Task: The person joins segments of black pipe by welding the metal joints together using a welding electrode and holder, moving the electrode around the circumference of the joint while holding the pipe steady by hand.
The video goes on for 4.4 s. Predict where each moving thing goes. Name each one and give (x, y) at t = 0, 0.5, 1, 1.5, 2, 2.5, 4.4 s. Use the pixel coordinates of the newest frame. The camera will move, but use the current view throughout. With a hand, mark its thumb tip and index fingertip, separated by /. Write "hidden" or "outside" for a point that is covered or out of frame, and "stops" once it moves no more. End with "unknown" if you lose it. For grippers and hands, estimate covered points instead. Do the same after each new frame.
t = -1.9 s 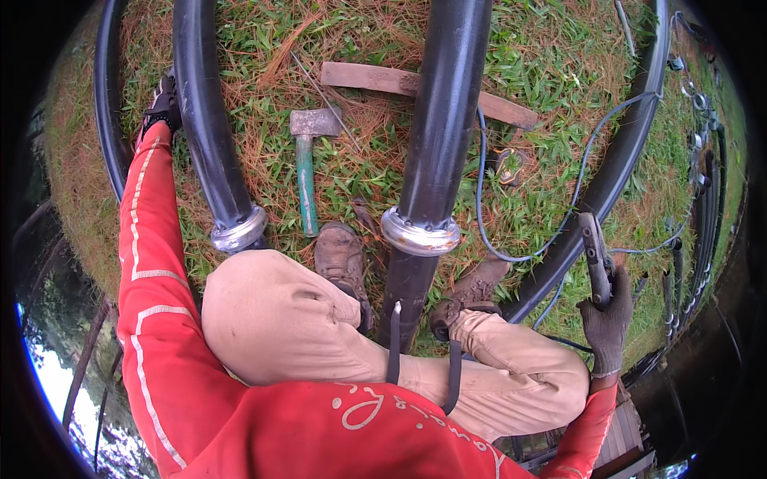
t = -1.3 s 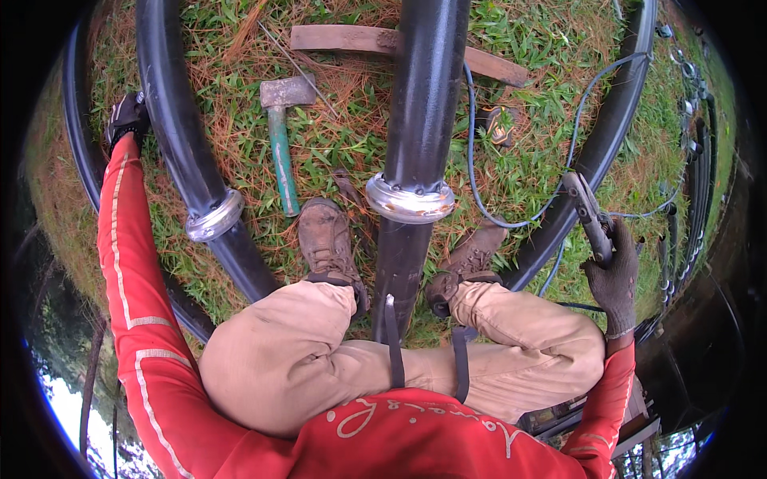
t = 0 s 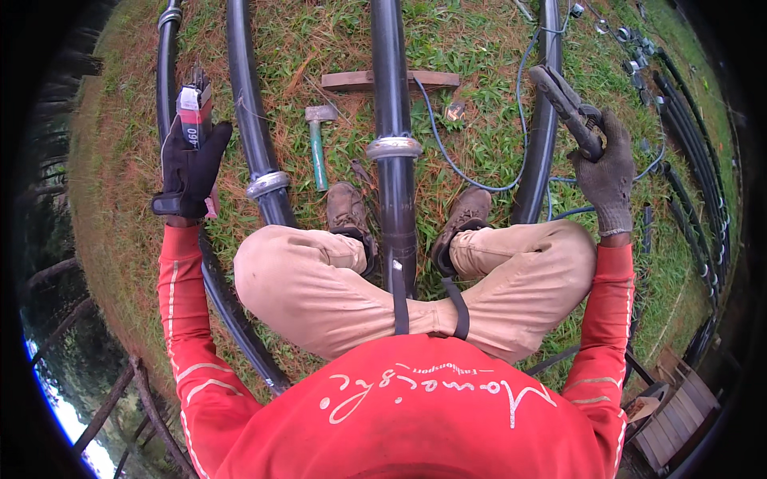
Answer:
welding electrode holder: (568, 110) (490, 155) (479, 168) (495, 162) (483, 167) (490, 165) (549, 201)
red electrode box: (198, 141) (323, 147) (320, 173) (332, 166) (334, 173) (325, 172) hidden
welding electrode rod: hidden hidden hidden hidden hidden (415, 151) (479, 181)
left hand: (221, 125)/(209, 103) (346, 153)/(342, 106) (358, 182)/(368, 135) (355, 177)/(365, 128) (360, 183)/(373, 134) (354, 184)/(364, 144) (452, 199)/(475, 160)
right hand: (584, 149)/(603, 111) (532, 169)/(549, 126) (514, 187)/(531, 157) (520, 175)/(539, 149) (517, 183)/(533, 151) (519, 175)/(540, 131) (568, 209)/(606, 177)

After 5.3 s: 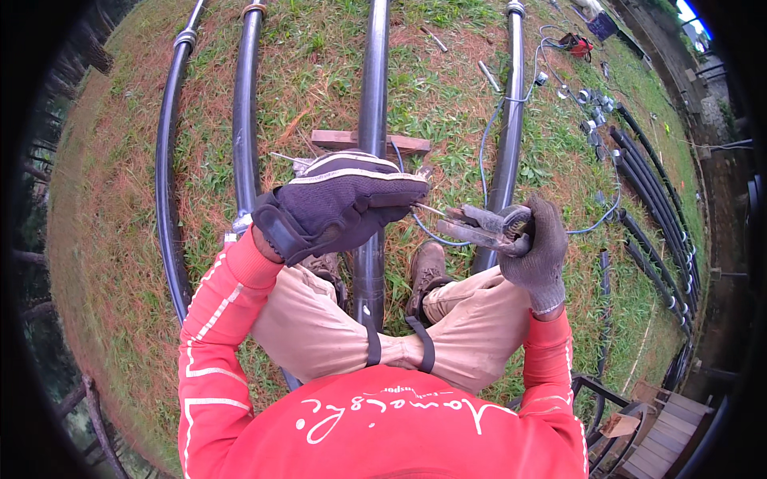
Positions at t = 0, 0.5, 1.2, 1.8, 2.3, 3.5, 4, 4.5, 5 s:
welding electrode holder: (484, 229) (489, 230) (489, 272) (476, 272) (474, 272) (474, 268) (496, 282) (526, 255) (520, 242)
welding electrode rod: (419, 206) (438, 213) (401, 232) (395, 233) (393, 235) (395, 231) (380, 232) (443, 191) (437, 186)
left hand: (404, 216)/(431, 192) (411, 220)/(424, 206) (459, 338)/(469, 306) (458, 331)/(473, 279) (456, 336)/(473, 292) (465, 339)/(478, 285) (356, 324)/(376, 295) (319, 156)/(313, 156) (318, 175)/(314, 178)
right hand: (502, 231)/(525, 205) (500, 235)/(515, 201) (532, 289)/(525, 250) (517, 291)/(503, 260) (519, 293)/(503, 261) (513, 290)/(502, 260) (507, 300)/(493, 286) (528, 282)/(540, 250) (528, 274)/(538, 238)

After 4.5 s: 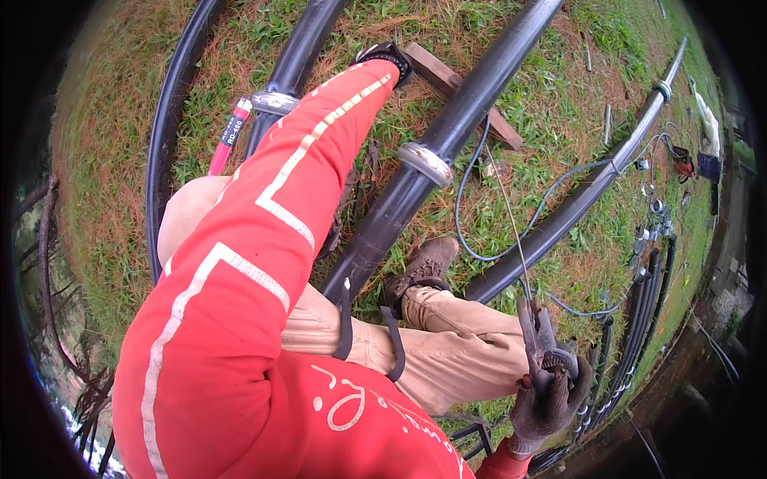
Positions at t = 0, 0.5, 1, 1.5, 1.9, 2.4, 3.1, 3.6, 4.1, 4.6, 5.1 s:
welding electrode holder: (539, 350) (543, 333) (554, 212) (517, 286) (490, 274) (481, 267) (480, 269) (479, 268) (480, 273) (483, 266) (480, 263)
welding electrode rod: (509, 218) (505, 205) (502, 94) (417, 198) (397, 199) (392, 196) (393, 196) (395, 199) (393, 199) (395, 194) (398, 195)
thin metal filler rod: (375, 63) (377, 53) (402, 111) (370, 200) (378, 187) stops
left hand: (385, 66)/(378, 61) (370, 83)/(363, 84) (367, 141)/(364, 150) (362, 248)/(367, 228) (364, 219)/(371, 215) (362, 211)/(370, 209) (362, 213)/(371, 208) (365, 218)/(371, 210) stops
right hand: (522, 373)/(555, 359) (527, 366)/(561, 347) (542, 264)/(598, 233) (548, 332)/(556, 302) (533, 327)/(526, 293) (529, 328)/(521, 286) (530, 324)/(520, 284) (525, 319)/(516, 282) (525, 321)/(516, 287) (530, 318)/(520, 280) (531, 318)/(519, 278)

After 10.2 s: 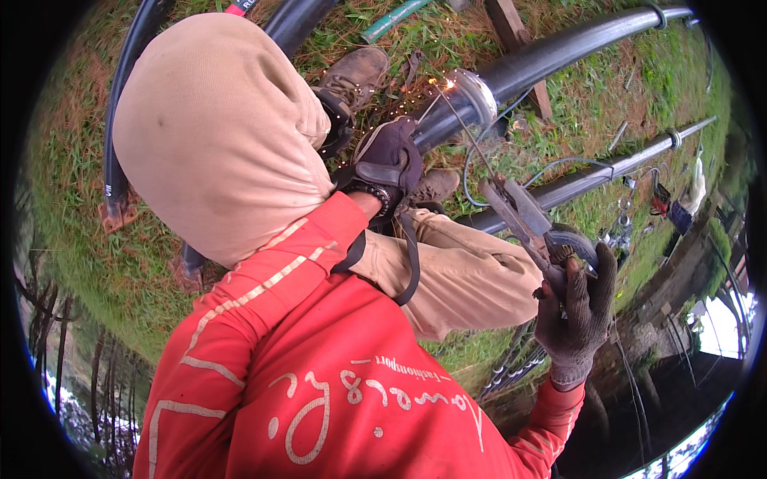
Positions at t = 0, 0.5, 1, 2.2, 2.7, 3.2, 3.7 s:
welding electrode holder: (530, 230) (537, 241) (537, 241) (536, 242) (538, 237) (502, 252) (588, 263)
welding electrode rod: (469, 133) (484, 137) (490, 144) (485, 139) (486, 139) (465, 154) (531, 146)
right hand: (554, 285)/(574, 255) (555, 299)/(578, 272) (556, 298)/(576, 271) (552, 298)/(573, 272) (553, 292)/(574, 266) (542, 295)/(545, 274) (574, 293)/(611, 283)

